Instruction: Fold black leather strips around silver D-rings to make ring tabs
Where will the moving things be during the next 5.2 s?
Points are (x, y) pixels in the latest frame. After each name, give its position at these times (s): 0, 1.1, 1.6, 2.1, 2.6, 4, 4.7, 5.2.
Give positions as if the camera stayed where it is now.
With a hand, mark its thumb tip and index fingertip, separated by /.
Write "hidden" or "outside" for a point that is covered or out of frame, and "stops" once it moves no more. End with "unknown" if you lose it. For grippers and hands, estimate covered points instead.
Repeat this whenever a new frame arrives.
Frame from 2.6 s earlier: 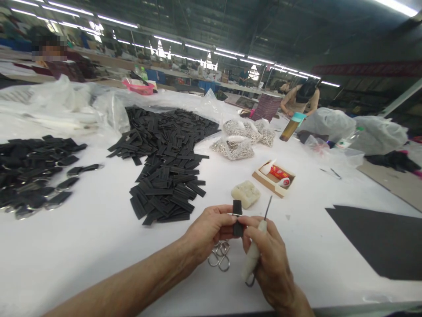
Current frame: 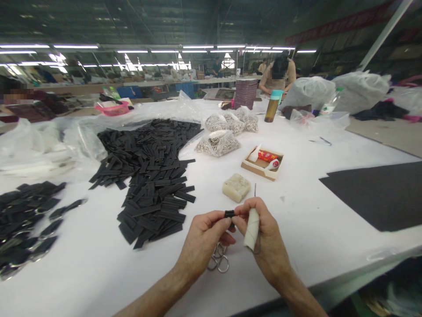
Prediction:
black leather strip: (229, 215) (231, 218) (231, 218) (231, 219) (231, 220) (222, 209) stops
silver D-ring: hidden (232, 234) (231, 237) (232, 236) (230, 236) (222, 221) stops
awl with white wrapped handle: (253, 225) (254, 227) (255, 228) (254, 228) (254, 231) (262, 171) (263, 173) (256, 183)
left hand: (232, 218)/(238, 223) (236, 225)/(243, 225) (237, 225)/(241, 230) (237, 225)/(244, 227) (236, 223)/(238, 228) (225, 207)/(228, 214) (226, 207)/(228, 214) (224, 207)/(228, 210)
right hand: (237, 217)/(240, 214) (237, 220)/(243, 218) (237, 220)/(244, 219) (238, 220)/(244, 221) (237, 218)/(243, 222) (245, 171)/(251, 182) (247, 172)/(253, 182) (244, 177)/(247, 188)

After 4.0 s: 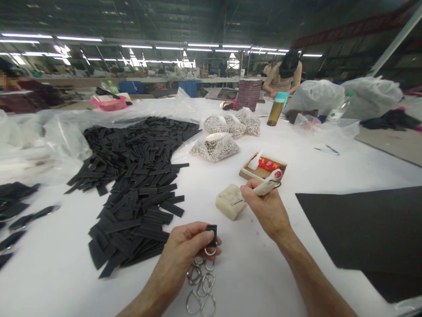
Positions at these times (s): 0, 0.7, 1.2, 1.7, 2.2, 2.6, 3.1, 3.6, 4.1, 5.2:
black leather strip: (212, 233) (211, 234) (210, 232) (214, 233) (214, 237) (214, 240) (212, 239) (203, 229) (206, 231) (207, 234)
silver D-ring: (210, 250) (210, 250) (209, 248) (213, 251) (211, 255) (211, 258) (210, 257) (203, 243) (206, 247) (205, 251)
awl with white wrapped handle: (264, 188) (264, 191) (256, 205) (254, 206) (249, 209) (270, 200) (268, 216) (242, 243) (233, 246) (239, 233)
left hand: (216, 232)/(219, 239) (217, 232)/(219, 239) (215, 232)/(219, 235) (217, 234)/(224, 237) (218, 236)/(222, 244) (218, 238)/(219, 249) (217, 236)/(218, 245) (208, 229)/(213, 234) (210, 233)/(216, 240) (207, 232)/(205, 226)
right hand: (242, 187)/(250, 201) (245, 187)/(251, 200) (241, 196)/(244, 210) (234, 201)/(240, 215) (230, 205)/(237, 221) (252, 192)/(256, 207) (241, 206)/(240, 204) (221, 230)/(217, 222) (215, 231)/(214, 230) (212, 233)/(218, 224)

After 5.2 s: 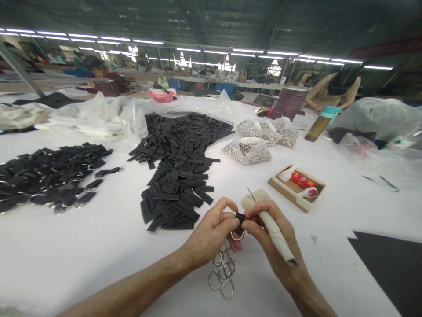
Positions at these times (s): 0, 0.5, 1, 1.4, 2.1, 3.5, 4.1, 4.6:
black leather strip: (240, 221) (243, 226) (242, 221) (241, 222) (240, 220) (351, 262) outside outside
silver D-ring: (237, 234) (239, 240) (238, 235) (238, 233) (238, 234) hidden hidden outside
awl with white wrapped handle: (273, 230) (280, 228) (279, 232) (280, 230) (269, 239) outside hidden hidden
left hand: (241, 219)/(239, 214) (246, 223)/(244, 214) (241, 220)/(239, 220) (242, 221)/(248, 230) (242, 222)/(244, 233) (353, 282)/(366, 290) outside unknown
right hand: (245, 221)/(252, 215) (249, 225)/(258, 216) (251, 218)/(256, 214) (249, 219)/(256, 214) (248, 221)/(251, 221) (376, 266)/(396, 268) outside unknown

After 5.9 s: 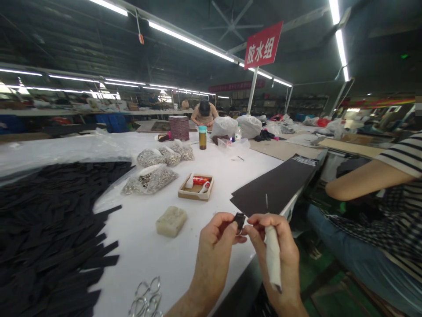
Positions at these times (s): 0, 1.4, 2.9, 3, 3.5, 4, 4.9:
black leather strip: (239, 221) (231, 228) (227, 217) (226, 218) (220, 229) (212, 239) (217, 237)
awl with white wrapped handle: (272, 250) (250, 250) (242, 246) (240, 246) (240, 241) (227, 257) (234, 253)
left hand: (238, 222)/(240, 224) (226, 225)/(235, 233) (230, 219)/(231, 223) (228, 221)/(227, 223) (218, 234)/(219, 230) (214, 239)/(207, 233) (216, 237)/(213, 228)
right hand: (249, 227)/(258, 225) (237, 235)/(235, 228) (235, 229)/(232, 236) (232, 230)/(228, 232) (227, 230)/(228, 229) (218, 243)/(214, 244) (223, 238)/(221, 237)

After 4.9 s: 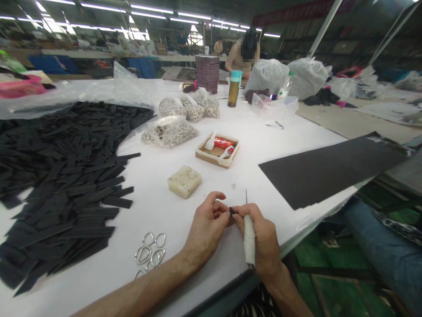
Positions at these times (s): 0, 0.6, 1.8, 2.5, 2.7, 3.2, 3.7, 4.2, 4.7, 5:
black leather strip: (231, 212) (236, 211) (233, 208) (231, 206) (229, 207) (225, 208) (225, 208) (224, 208) (228, 209) (230, 207)
awl with white wrapped handle: (249, 237) (246, 236) (246, 233) (242, 236) (242, 239) (231, 241) (230, 242) (231, 240) (241, 234) (244, 235)
left hand: (229, 213)/(228, 201) (234, 212)/(234, 198) (232, 208)/(228, 196) (234, 210)/(239, 220) (231, 212)/(234, 225) (231, 217)/(235, 225) (230, 217)/(238, 223) (225, 219)/(229, 223) (232, 217)/(232, 205) (233, 213)/(223, 204)
right hand: (238, 216)/(235, 213) (242, 216)/(239, 216) (239, 213)/(235, 209) (239, 216)/(232, 214) (238, 219)/(231, 217) (231, 222)/(223, 220) (231, 222)/(223, 219) (231, 218)/(225, 221) (237, 215)/(234, 210) (240, 214)/(238, 211)

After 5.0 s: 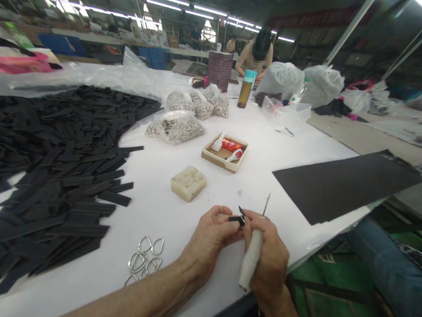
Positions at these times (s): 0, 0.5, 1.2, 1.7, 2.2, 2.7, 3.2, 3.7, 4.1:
black leather strip: (238, 218) (242, 216) (232, 225) (237, 224) (242, 209) (213, 218) (193, 218) (195, 224) (198, 229)
silver D-ring: (242, 220) (247, 214) (238, 219) hidden hidden hidden hidden (193, 242) (195, 248)
awl with white wrapped handle: (253, 253) (265, 256) (250, 285) (255, 264) (286, 241) (251, 248) (223, 244) (228, 248) (231, 249)
left hand: (242, 226)/(231, 213) (247, 231)/(235, 195) (233, 229)/(232, 193) (230, 232)/(246, 185) (251, 225)/(252, 209) (217, 232)/(233, 222) (198, 227)/(208, 224) (200, 232)/(205, 234) (204, 237)/(207, 242)
right hand: (249, 227)/(247, 224) (256, 226)/(252, 228) (246, 248)/(238, 253) (246, 230)/(243, 241) (254, 220)/(266, 218) (222, 230)/(235, 226) (198, 229)/(210, 226) (206, 226)/(216, 226) (207, 229)/(215, 230)

